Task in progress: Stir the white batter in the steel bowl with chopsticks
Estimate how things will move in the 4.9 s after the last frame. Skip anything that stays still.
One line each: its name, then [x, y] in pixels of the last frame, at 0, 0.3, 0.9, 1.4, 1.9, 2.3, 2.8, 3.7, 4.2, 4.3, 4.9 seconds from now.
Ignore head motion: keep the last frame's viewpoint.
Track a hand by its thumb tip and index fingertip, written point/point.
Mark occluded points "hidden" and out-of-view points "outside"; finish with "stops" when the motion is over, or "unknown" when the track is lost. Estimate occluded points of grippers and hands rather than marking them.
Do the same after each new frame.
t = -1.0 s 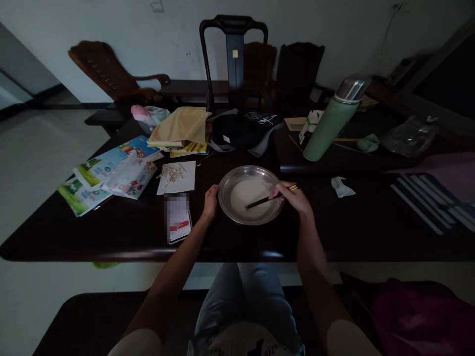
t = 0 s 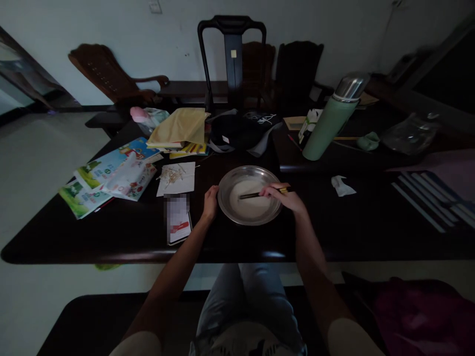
pair of dark chopsticks with gold ends: [264, 193] [291, 192] [271, 197] [265, 196] [263, 192] [266, 195] [263, 191] [262, 191] [270, 187] [286, 193] [274, 199]
right hand: [269, 185]/[269, 195] [293, 173]/[289, 189] [277, 184]/[275, 197] [272, 188]/[271, 198] [271, 186]/[270, 196] [273, 186]/[272, 198] [271, 184]/[270, 195] [269, 185]/[268, 197] [275, 181]/[272, 193] [290, 179]/[286, 195] [280, 186]/[278, 200]

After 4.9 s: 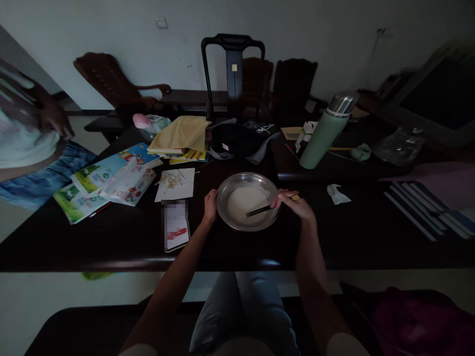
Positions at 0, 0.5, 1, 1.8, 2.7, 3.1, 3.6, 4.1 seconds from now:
pair of dark chopsticks with gold ends: [273, 206] [268, 205] [261, 202] [274, 207] [278, 204] [284, 199] [282, 204] [272, 205]

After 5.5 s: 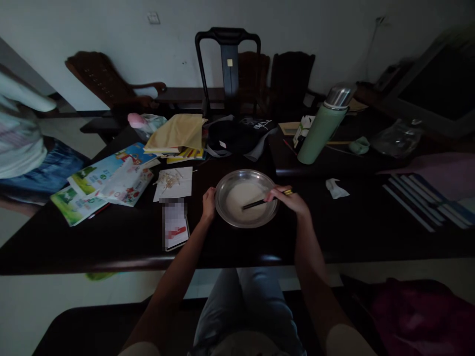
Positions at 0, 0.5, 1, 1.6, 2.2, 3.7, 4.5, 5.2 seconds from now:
pair of dark chopsticks with gold ends: [267, 200] [261, 197] [269, 189] [281, 191] [279, 199] [261, 195] [270, 200] [280, 191]
right hand: [275, 189]/[272, 202] [270, 189]/[268, 201] [271, 185]/[268, 196] [283, 182]/[280, 194] [281, 188]/[279, 200] [268, 189]/[266, 199] [276, 189]/[274, 202] [281, 183]/[279, 195]

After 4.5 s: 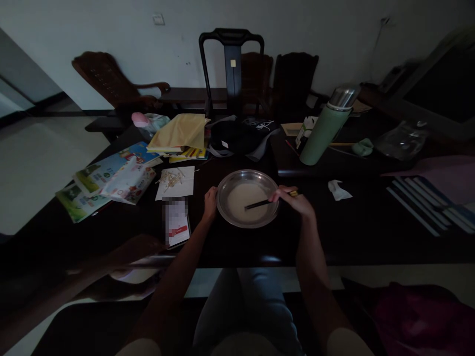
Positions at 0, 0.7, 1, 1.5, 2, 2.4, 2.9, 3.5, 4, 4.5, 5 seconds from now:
pair of dark chopsticks with gold ends: [272, 201] [282, 191] [263, 196] [271, 190] [282, 192] [274, 193] [282, 192] [274, 201] [267, 200] [262, 197] [265, 191]
left hand: [217, 188]/[217, 196] [217, 189]/[217, 197] [218, 188]/[217, 197] [217, 189]/[217, 197] [217, 189]/[217, 196] [217, 189]/[217, 197] [217, 189]/[217, 196] [217, 188]/[218, 196] [220, 185]/[221, 190] [223, 181]/[221, 186] [219, 181]/[218, 187]

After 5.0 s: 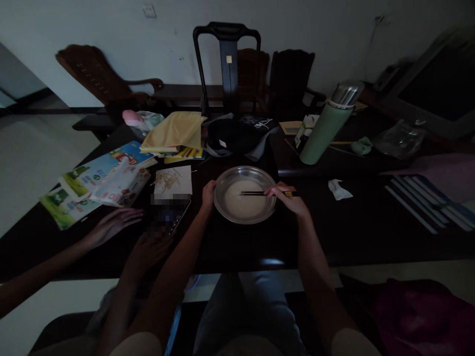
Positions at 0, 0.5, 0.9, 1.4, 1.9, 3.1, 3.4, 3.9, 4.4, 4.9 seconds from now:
pair of dark chopsticks with gold ends: [266, 193] [276, 190] [268, 189] [276, 190] [282, 195] [271, 197] [281, 197] [283, 196] [280, 199] [271, 201]
right hand: [275, 190]/[271, 200] [280, 185]/[276, 196] [273, 187]/[269, 197] [279, 185]/[275, 196] [283, 184]/[280, 197] [275, 187]/[273, 200] [286, 185]/[283, 199] [284, 185]/[281, 199] [281, 187]/[280, 201] [275, 190]/[274, 203]

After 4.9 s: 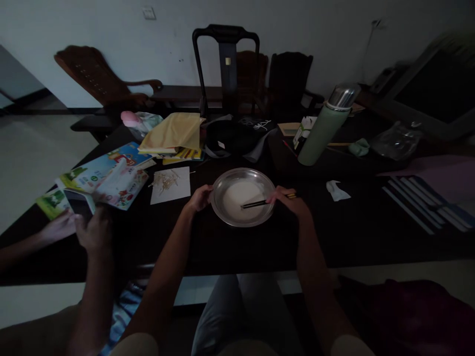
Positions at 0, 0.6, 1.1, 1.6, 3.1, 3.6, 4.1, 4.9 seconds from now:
pair of dark chopsticks with gold ends: [269, 202] [269, 191] [278, 193] [280, 202] [256, 196] [254, 188] [266, 187] [255, 191]
left hand: [214, 189]/[215, 189] [214, 185]/[215, 187] [215, 185]/[218, 187] [214, 186]/[221, 184] [214, 183]/[212, 187] [211, 180]/[207, 187] stops
right hand: [273, 191]/[272, 204] [274, 187]/[271, 198] [281, 185]/[277, 197] [281, 189]/[278, 203] [263, 189]/[261, 201] [262, 184]/[259, 195] [269, 184]/[266, 195] [262, 187]/[259, 198]

